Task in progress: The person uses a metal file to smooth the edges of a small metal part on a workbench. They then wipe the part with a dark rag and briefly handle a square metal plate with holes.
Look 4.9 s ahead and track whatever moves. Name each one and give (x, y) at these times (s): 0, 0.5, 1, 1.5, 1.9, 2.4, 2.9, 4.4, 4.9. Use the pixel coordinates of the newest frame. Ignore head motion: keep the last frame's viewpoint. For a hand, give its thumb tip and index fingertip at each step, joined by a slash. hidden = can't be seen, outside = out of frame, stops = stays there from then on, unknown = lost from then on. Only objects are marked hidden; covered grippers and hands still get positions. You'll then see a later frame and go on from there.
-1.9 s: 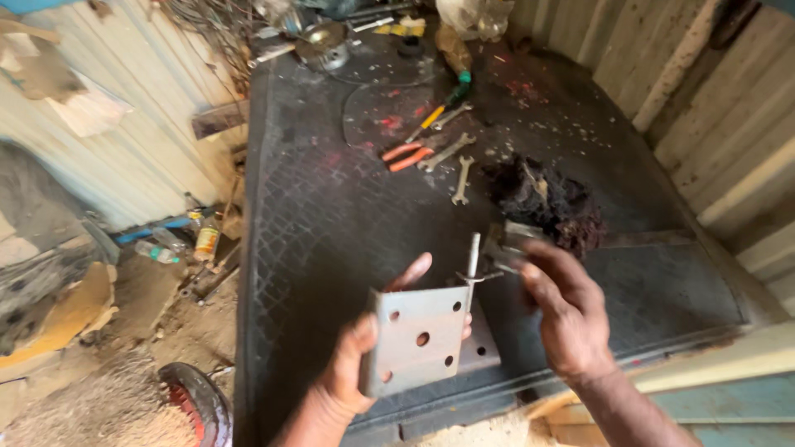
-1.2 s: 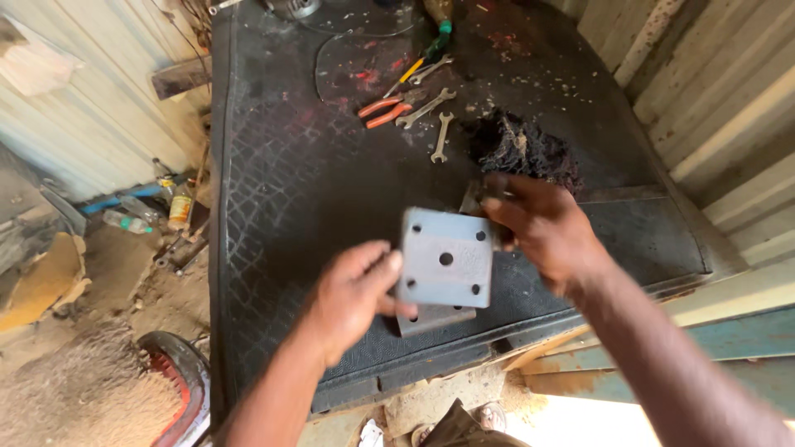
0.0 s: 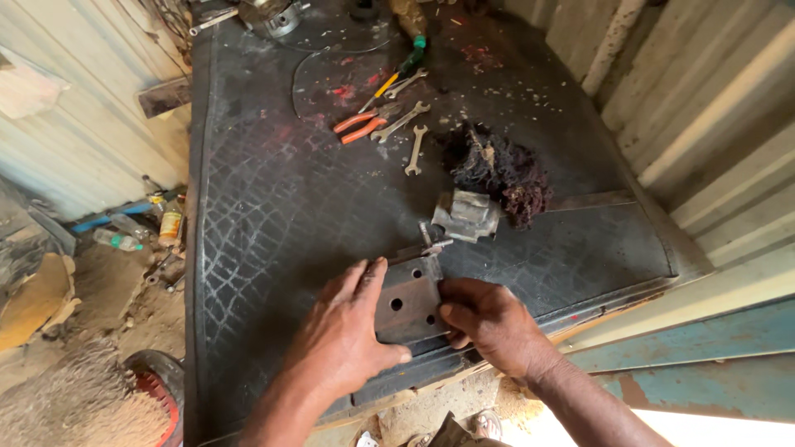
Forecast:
square flanged metal plate with five holes and a stud: (402, 302) (407, 291) (410, 284) (412, 296) (426, 322) (475, 304) (471, 284) (370, 287) (394, 266)
square flanged metal plate with five holes and a stud: (418, 313) (418, 313) (418, 313) (418, 313) (418, 313) (418, 313) (465, 278) (325, 338) (323, 305)
left hand: (406, 357)/(374, 251) (420, 342)/(381, 226) (364, 249)/(382, 248) (392, 237)/(393, 242) (383, 236)/(391, 243) (415, 254)/(382, 225) (431, 295)/(386, 235) (306, 258)/(334, 259) (256, 256)/(325, 242)
right hand: (444, 310)/(440, 290) (455, 292)/(444, 270) (367, 326)/(366, 277) (441, 302)/(455, 263) (460, 319)/(443, 288) (507, 297)/(487, 271) (505, 284)/(487, 253) (397, 280)/(403, 248) (418, 281)/(420, 266)

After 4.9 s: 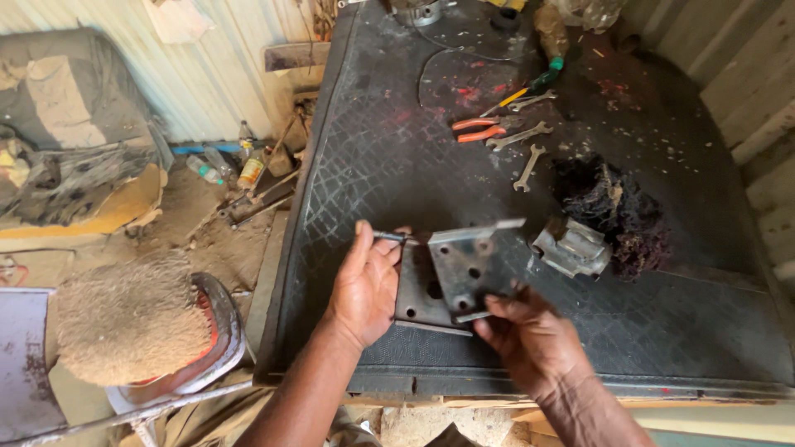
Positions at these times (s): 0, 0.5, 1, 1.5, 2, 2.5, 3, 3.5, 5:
square flanged metal plate with five holes and a stud: (473, 273) (410, 279) (411, 280) (433, 292) (443, 270) (436, 264) (444, 263) (448, 265) (440, 264)
square flanged metal plate with five holes and a stud: (425, 288) (438, 316) (437, 321) (424, 252) (440, 236) (435, 264) (443, 263) (447, 265) (438, 264)
left hand: (357, 222)/(417, 229) (349, 228)/(396, 230) (354, 226)/(397, 228) (361, 232)/(398, 226) (410, 244)/(401, 212) (395, 270)/(392, 256) (405, 271)/(406, 255) (410, 256)/(411, 240) (417, 272)/(391, 240)
right hand: (495, 296)/(499, 282) (395, 365)/(384, 351) (446, 288)/(453, 276) (458, 318)/(474, 318) (474, 286)/(490, 278) (501, 317)/(504, 290) (498, 294)/(507, 269) (485, 285)/(493, 257) (475, 281)/(485, 253)

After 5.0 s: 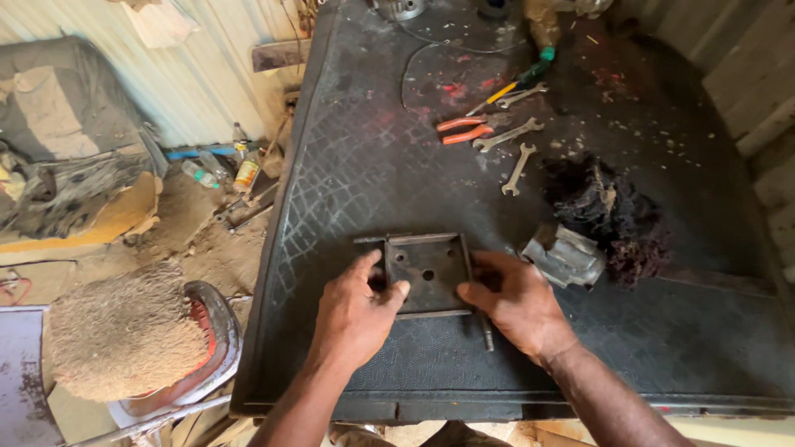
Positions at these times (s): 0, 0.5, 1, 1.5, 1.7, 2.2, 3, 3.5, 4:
square flanged metal plate with five holes and a stud: (427, 274) (434, 274) (435, 276) (440, 279) stops
square flanged metal plate with five holes and a stud: (426, 274) (432, 274) (435, 276) (440, 279) stops
left hand: (403, 285)/(376, 251) (395, 264)/(398, 264) (391, 262)/(408, 252) (392, 268)/(408, 255) (385, 262)/(399, 258) (382, 259)/(395, 257) (394, 272)/(399, 254) (408, 284)/(409, 259) (409, 274)/(410, 262)
right hand: (464, 291)/(476, 260) (471, 310)/(468, 265) (470, 294)/(475, 270) (476, 274)/(482, 256) (475, 279)/(480, 259) (472, 279)/(475, 258) (473, 291)/(479, 258) (474, 287)/(482, 255) (478, 279)/(483, 259)

